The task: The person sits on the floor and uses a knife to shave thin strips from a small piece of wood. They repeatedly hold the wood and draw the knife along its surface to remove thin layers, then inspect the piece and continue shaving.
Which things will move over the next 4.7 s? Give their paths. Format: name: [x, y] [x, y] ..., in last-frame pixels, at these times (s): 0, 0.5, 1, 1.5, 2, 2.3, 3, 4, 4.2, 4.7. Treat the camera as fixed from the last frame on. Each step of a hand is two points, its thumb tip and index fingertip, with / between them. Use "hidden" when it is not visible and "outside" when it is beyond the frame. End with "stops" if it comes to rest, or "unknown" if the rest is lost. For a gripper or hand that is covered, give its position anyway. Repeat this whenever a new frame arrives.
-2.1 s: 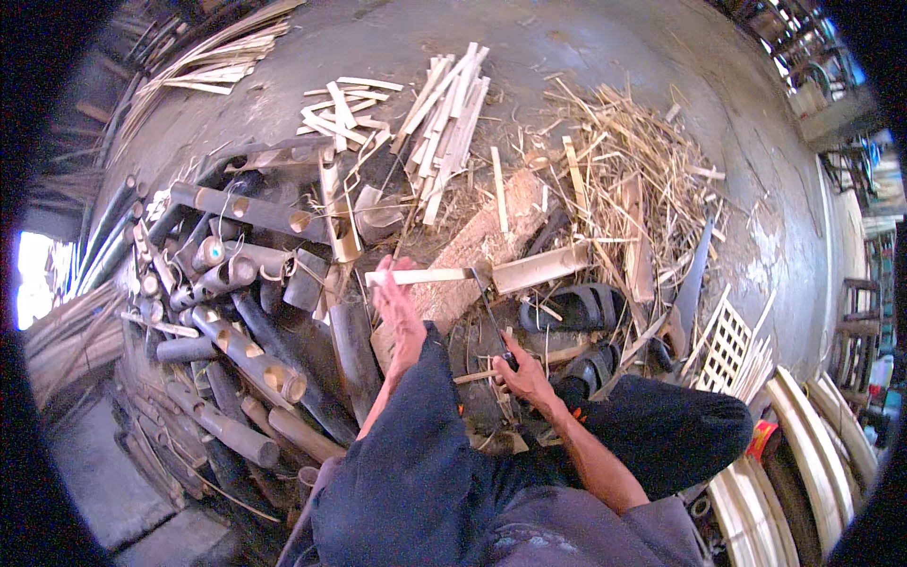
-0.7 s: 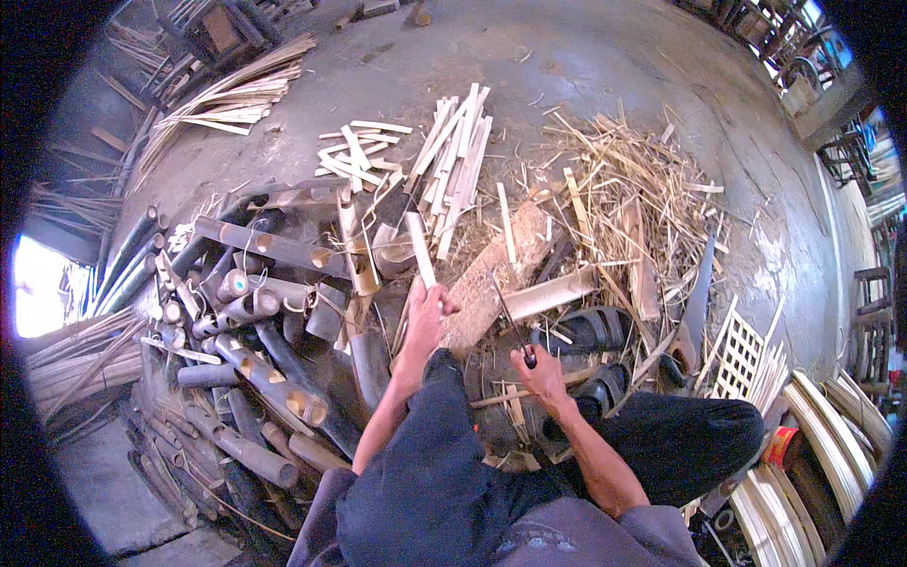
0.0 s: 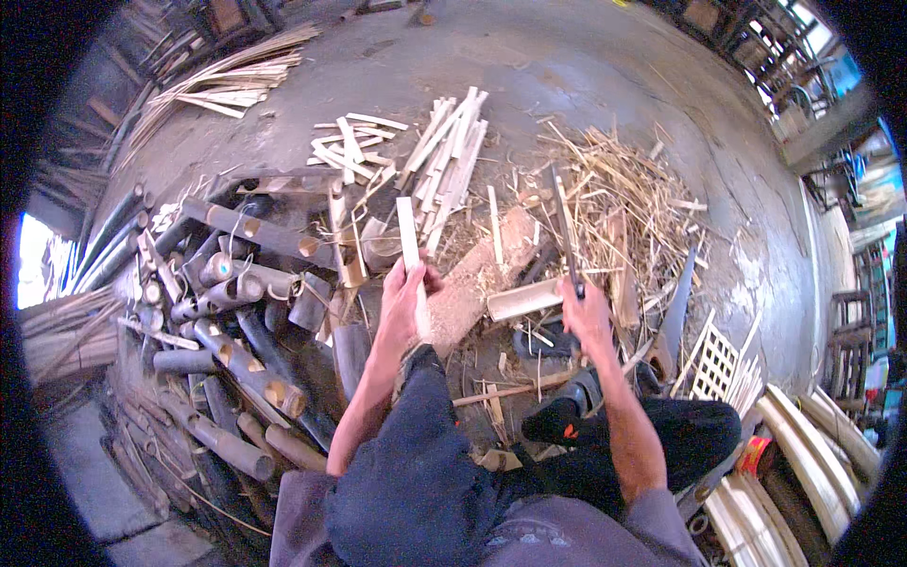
long-bladed knife: [568, 241] [476, 314] [470, 377] [505, 339] [460, 346] [462, 341] [540, 316] [651, 309] [648, 296] [551, 296]
short pale bamboo strip: [412, 264] [412, 274] [381, 241] [455, 275] [611, 356] [630, 344] [593, 327] [560, 355] [489, 334] hidden
left hand: [424, 266]/[425, 251] [414, 261]/[417, 254] [332, 218]/[355, 225] [429, 233]/[434, 255] [620, 381]/[625, 354] [640, 359]/[652, 354] [602, 342]/[610, 312] [565, 354]/[563, 324] [564, 329]/[544, 331] [498, 245]/[504, 277]
right hand: [560, 283]/[565, 303] [483, 355]/[485, 349] [489, 413]/[486, 384] [503, 373]/[510, 342] [471, 382]/[482, 345] [470, 378]/[483, 342] [530, 345]/[557, 310] [607, 348]/[610, 336] [603, 350]/[644, 321] [535, 344]/[544, 316]

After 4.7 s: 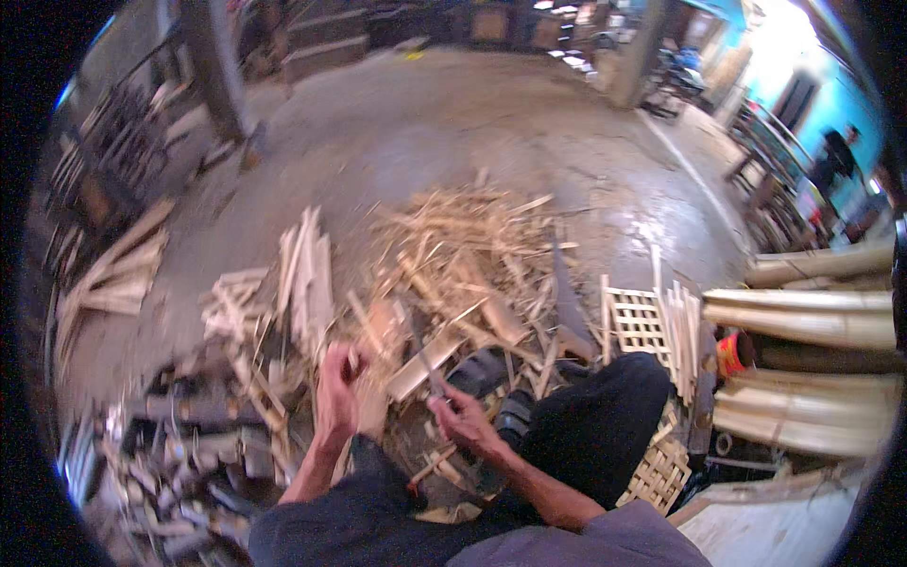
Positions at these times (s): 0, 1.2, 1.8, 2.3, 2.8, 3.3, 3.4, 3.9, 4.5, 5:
long-bladed knife: [424, 361] [354, 373] [356, 374] [356, 372] [358, 373] [358, 374] [358, 372] [345, 366] [336, 365] [345, 367]
short pale bamboo strip: hidden [375, 394] [378, 394] [382, 393] [381, 395] [382, 394] [382, 392] [371, 393] [357, 391] [366, 392]
left hand: [336, 348]/[356, 369] [364, 391]/[378, 397] [366, 389]/[379, 397] [369, 389]/[381, 402] [367, 390]/[381, 400] [369, 389]/[382, 402] [369, 389]/[381, 401] [360, 389]/[374, 397] [344, 383]/[356, 392] [352, 386]/[368, 397]
right hand: [430, 406]/[429, 381] [378, 389]/[388, 420] [382, 394]/[386, 418] [378, 397]/[378, 405] [378, 398]/[378, 404] [379, 400]/[380, 393] [379, 401]/[380, 392] [376, 408]/[371, 390] [361, 404]/[362, 389] [369, 403]/[368, 390]

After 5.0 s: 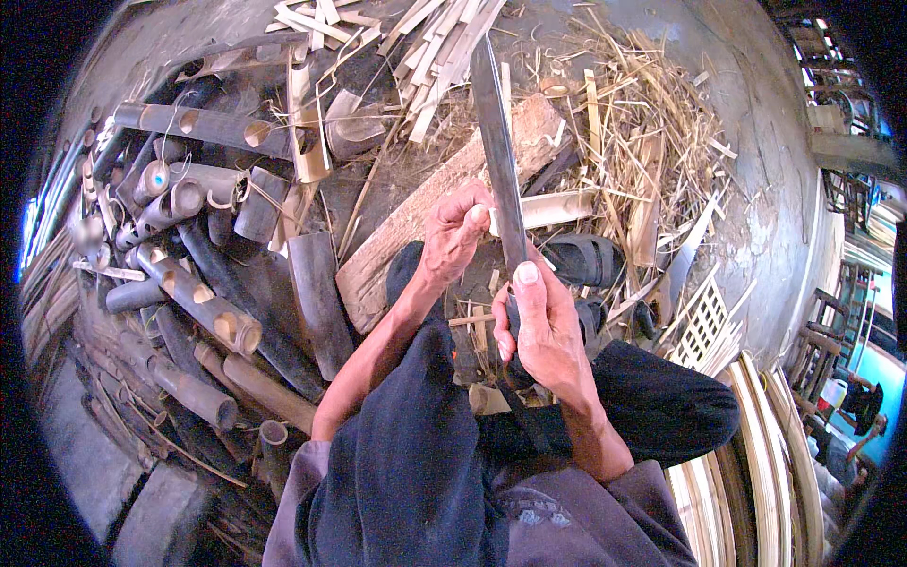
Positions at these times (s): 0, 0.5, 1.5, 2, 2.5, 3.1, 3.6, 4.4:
long-bladed knife: [505, 181] [501, 172] [497, 177] [504, 189] [478, 186] [483, 174] [493, 185] [465, 200]
short pale bamboo strip: [495, 224] [497, 224] [493, 224] [492, 231] [470, 225] [493, 214] [477, 221] [465, 225]
left hand: [485, 207]/[487, 227] [486, 205]/[490, 229] [481, 207]/[478, 228] [487, 213]/[482, 229] [446, 206]/[446, 187] [508, 223]/[479, 234] [509, 263]/[501, 251] [483, 291]/[486, 256]
right hand: [519, 271]/[509, 232] [515, 266]/[505, 229] [507, 265]/[504, 228] [511, 264]/[504, 229] [492, 262]/[491, 226] [486, 258]/[499, 219] [489, 282]/[498, 267] [480, 274]/[483, 267]

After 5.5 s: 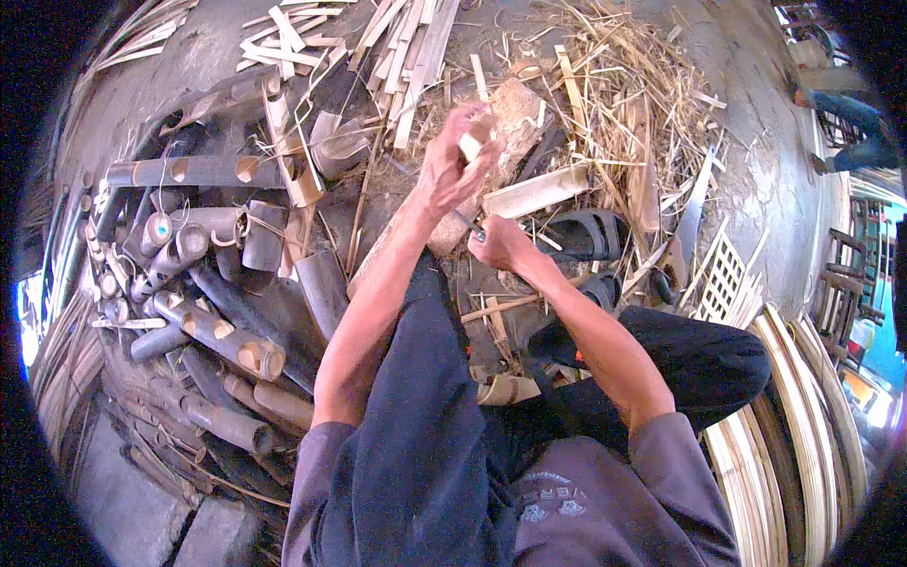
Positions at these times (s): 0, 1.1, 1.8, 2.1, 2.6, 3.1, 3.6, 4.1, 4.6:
long-bladed knife: [462, 218] [433, 250] [468, 235] [469, 235] [444, 214] [509, 134] [511, 150] [523, 220] [671, 109]
short pale bamboo strip: [473, 145] [411, 221] [405, 224] [401, 216] [405, 222] [462, 221] [483, 229] [274, 59] [279, 38]
left hand: [490, 146]/[480, 116] [371, 222]/[387, 225] [373, 214]/[394, 226] [399, 193]/[389, 175] [417, 230]/[413, 218] [447, 264]/[440, 247] [461, 263]/[454, 262] [299, 62]/[290, 62] [453, 156]/[447, 140]
right hand: [478, 233]/[493, 238] [459, 300]/[463, 280] [473, 272]/[479, 267] [487, 273]/[487, 267] [493, 259]/[491, 240] [501, 175]/[508, 192] [501, 174]/[490, 199] [521, 255]/[522, 273] [628, 157]/[625, 133]

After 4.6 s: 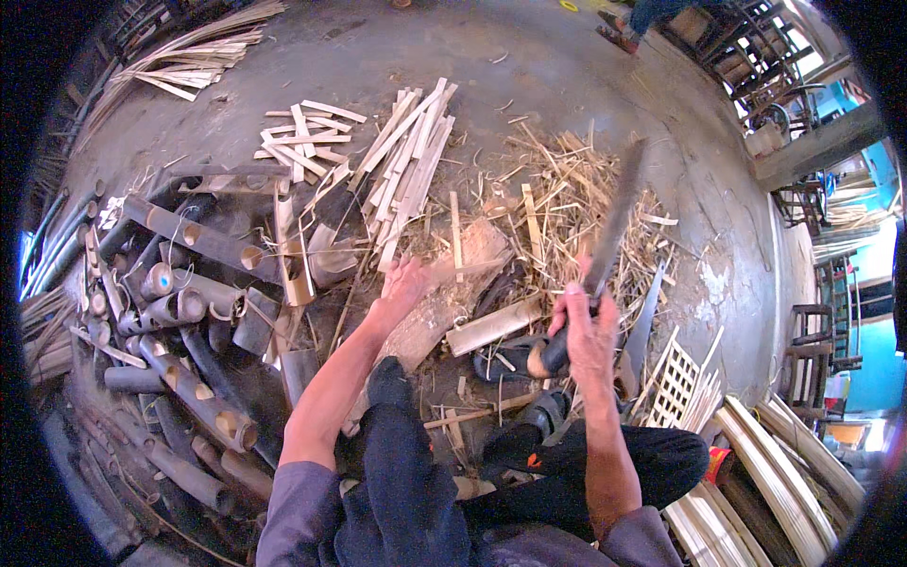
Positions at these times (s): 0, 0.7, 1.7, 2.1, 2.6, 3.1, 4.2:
long-bladed knife: [607, 248] hidden [451, 294] [478, 290] [519, 273] [494, 334] [509, 331]
thin flat bamboo slat: [456, 272] [412, 331] [440, 361] [406, 303] [423, 341] [302, 138] hidden
wide curved bamboo section: [495, 325] [495, 325] [495, 325] [495, 325] [495, 325] [495, 325] [436, 290]
left hand: [431, 281]/[427, 267] [402, 375]/[414, 365] [410, 374]/[410, 366] [427, 336]/[415, 316] [412, 380]/[424, 362] [305, 174]/[298, 179] [440, 299]/[434, 273]
right hand: [568, 292]/[569, 271] [559, 301]/[564, 298] [483, 341]/[486, 321] [467, 330]/[468, 330] [512, 307]/[511, 296] [495, 379]/[494, 370] [501, 374]/[515, 357]

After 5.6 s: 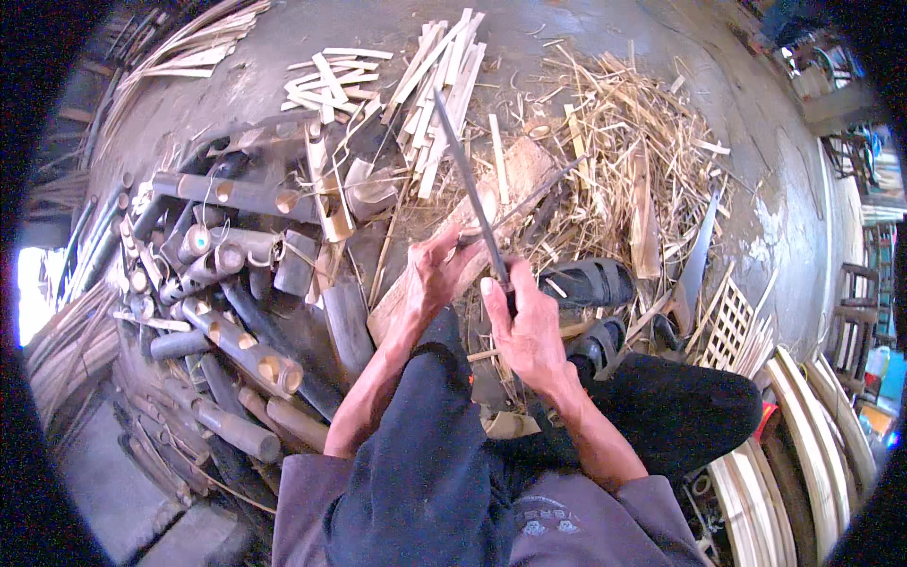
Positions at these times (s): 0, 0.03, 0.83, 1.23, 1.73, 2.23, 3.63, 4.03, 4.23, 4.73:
long-bladed knife: [476, 206] [466, 203] [518, 163] [522, 226] [428, 256] [491, 195] [524, 158] [480, 190] [497, 177] [554, 135]
wide curved bamboo section: [468, 249] [449, 253] [475, 207] [523, 234] stops
bamboo strip with dark skin: hidden hidden hidden [466, 203] [449, 232] [430, 255] [455, 257] [439, 260] [431, 257] [452, 258]
left hand: [479, 247]/[470, 233] [483, 244]/[475, 228] [481, 230]/[476, 222] [477, 239]/[476, 236] [451, 275]/[451, 268] [419, 285]/[432, 293] [437, 298]/[446, 288] [422, 286]/[439, 266] [430, 290]/[443, 268] [443, 311]/[449, 284]
right hand: [492, 281]/[503, 268] [496, 280]/[507, 267] [523, 246]/[533, 240] [532, 273]/[537, 272] [501, 283]/[507, 266] [520, 241]/[533, 234] [534, 210]/[549, 214] [520, 232]/[531, 224] [533, 229]/[547, 223] [549, 197]/[562, 203]

